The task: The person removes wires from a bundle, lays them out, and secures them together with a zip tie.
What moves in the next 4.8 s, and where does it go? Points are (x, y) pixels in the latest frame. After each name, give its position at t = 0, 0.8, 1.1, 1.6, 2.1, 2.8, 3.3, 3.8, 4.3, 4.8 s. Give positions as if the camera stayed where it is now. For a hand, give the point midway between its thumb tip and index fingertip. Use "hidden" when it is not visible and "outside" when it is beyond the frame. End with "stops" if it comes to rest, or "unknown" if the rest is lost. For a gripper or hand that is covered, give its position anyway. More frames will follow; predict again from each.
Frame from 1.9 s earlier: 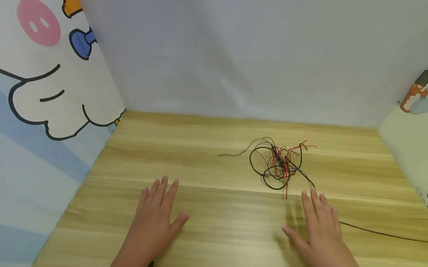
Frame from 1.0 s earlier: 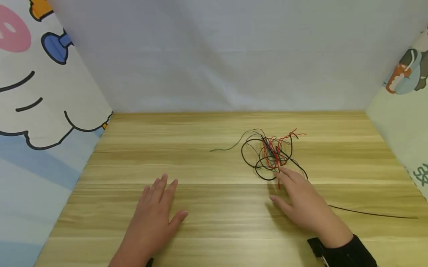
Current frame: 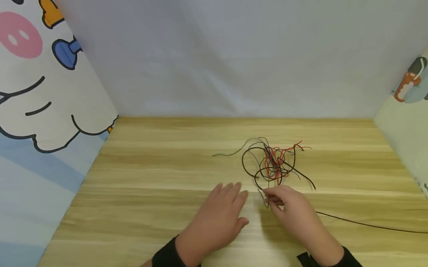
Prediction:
tangled bundle of colored wires: (274, 165) (277, 172) (288, 173) (304, 167) (307, 166) (313, 166) (315, 167) (316, 171) stops
thin green wire: (266, 197) (258, 202) (254, 195) (241, 195) (235, 197) (229, 194) (225, 192) (227, 204) (230, 211) (229, 212)
left hand: (241, 202) (242, 206) (219, 205) (193, 212) (180, 215) (165, 212) (151, 211) (143, 212) (148, 210) (153, 209)
right hand: (260, 193) (256, 205) (264, 196) (272, 186) (276, 186) (285, 184) (291, 185) (305, 202) (309, 218) (304, 209)

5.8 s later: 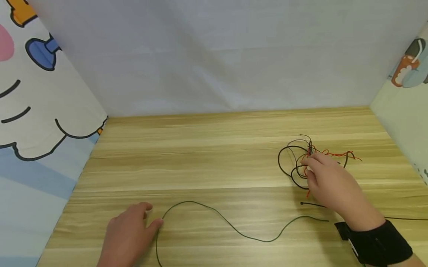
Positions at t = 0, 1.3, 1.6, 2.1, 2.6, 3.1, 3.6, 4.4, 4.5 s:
tangled bundle of colored wires: (314, 161) (303, 159) (303, 161) (306, 165) (305, 165) (306, 165) (307, 162) stops
left hand: (158, 209) (168, 202) (215, 202) (262, 196) (260, 191) (255, 201) (237, 200) (217, 210) (215, 211)
right hand: (295, 166) (286, 163) (273, 179) (268, 193) (267, 197) (269, 197) (277, 190) stops

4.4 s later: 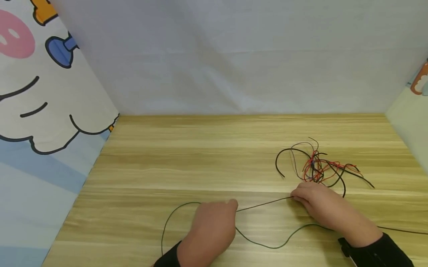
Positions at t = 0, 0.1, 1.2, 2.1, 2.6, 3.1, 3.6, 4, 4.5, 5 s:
tangled bundle of colored wires: (318, 168) (318, 168) (327, 166) (331, 167) (333, 167) (332, 168) stops
thin brown wire: (274, 201) (274, 201) (250, 203) (232, 205) (222, 202) (223, 204) (229, 213) (221, 219) stops
left hand: (224, 213) (222, 213) (187, 212) (151, 216) (130, 207) unknown
right hand: (285, 196) (285, 195) (297, 193) (306, 192) (306, 192) (318, 198) (329, 214) (323, 215) (300, 199) (291, 197)

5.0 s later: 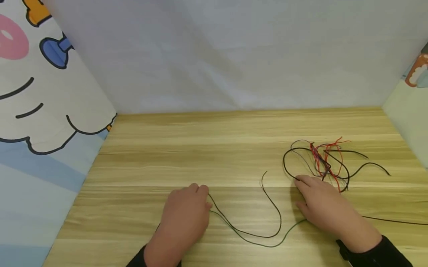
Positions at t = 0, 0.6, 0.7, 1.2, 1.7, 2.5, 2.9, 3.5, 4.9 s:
tangled bundle of colored wires: (326, 162) (329, 166) (329, 166) (329, 167) (329, 168) (329, 168) (330, 169) (337, 173) (311, 154)
thick black wire: (314, 154) (320, 158) (320, 158) (320, 159) (321, 162) (321, 163) (322, 165) (329, 171) (258, 194)
left hand: (206, 196) (274, 190) (276, 190) (278, 193) (281, 186) (279, 186) (281, 187) (279, 193) (201, 212)
right hand: (287, 188) (284, 192) (283, 192) (285, 190) (287, 201) (287, 190) (285, 189) (282, 188) (292, 182)

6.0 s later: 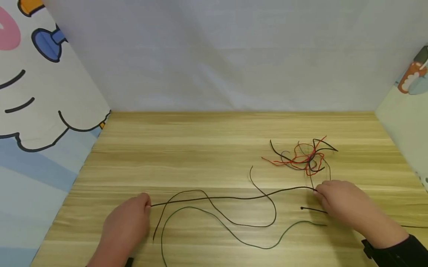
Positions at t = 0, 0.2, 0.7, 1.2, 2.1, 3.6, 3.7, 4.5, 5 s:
tangled bundle of colored wires: (308, 158) (309, 161) (309, 161) (309, 161) (310, 160) (323, 164) (323, 165) (329, 167) (332, 166)
thin red wire: hidden hidden hidden hidden (294, 171) (271, 191) (265, 192) (239, 187) (232, 185)
left hand: (150, 204) (150, 204) (154, 205) (183, 182) (263, 179) (217, 196) (210, 195) (183, 191) (169, 191)
right hand: (307, 194) (310, 201) (307, 216) (278, 189) (271, 183) (284, 182) (284, 182) (287, 178) (293, 179)

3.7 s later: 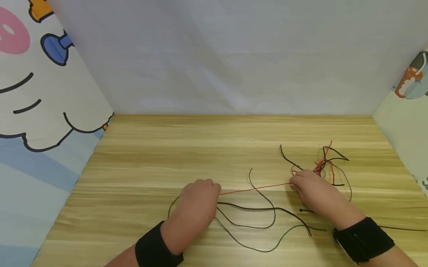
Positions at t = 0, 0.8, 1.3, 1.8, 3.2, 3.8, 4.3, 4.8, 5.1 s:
tangled bundle of colored wires: (322, 167) (328, 169) (331, 168) (329, 169) (329, 169) (329, 169) (329, 165) (330, 162) (325, 160)
thin red wire: (263, 188) (238, 184) (231, 182) (227, 187) (235, 207) (248, 204) stops
left hand: (210, 196) (184, 192) (170, 192) (162, 195) (163, 205) (170, 202) (189, 194) (254, 189) (276, 189)
right hand: (283, 184) (287, 180) (292, 181) (295, 185) (293, 205) (305, 181) (306, 171) (314, 169) (309, 175)

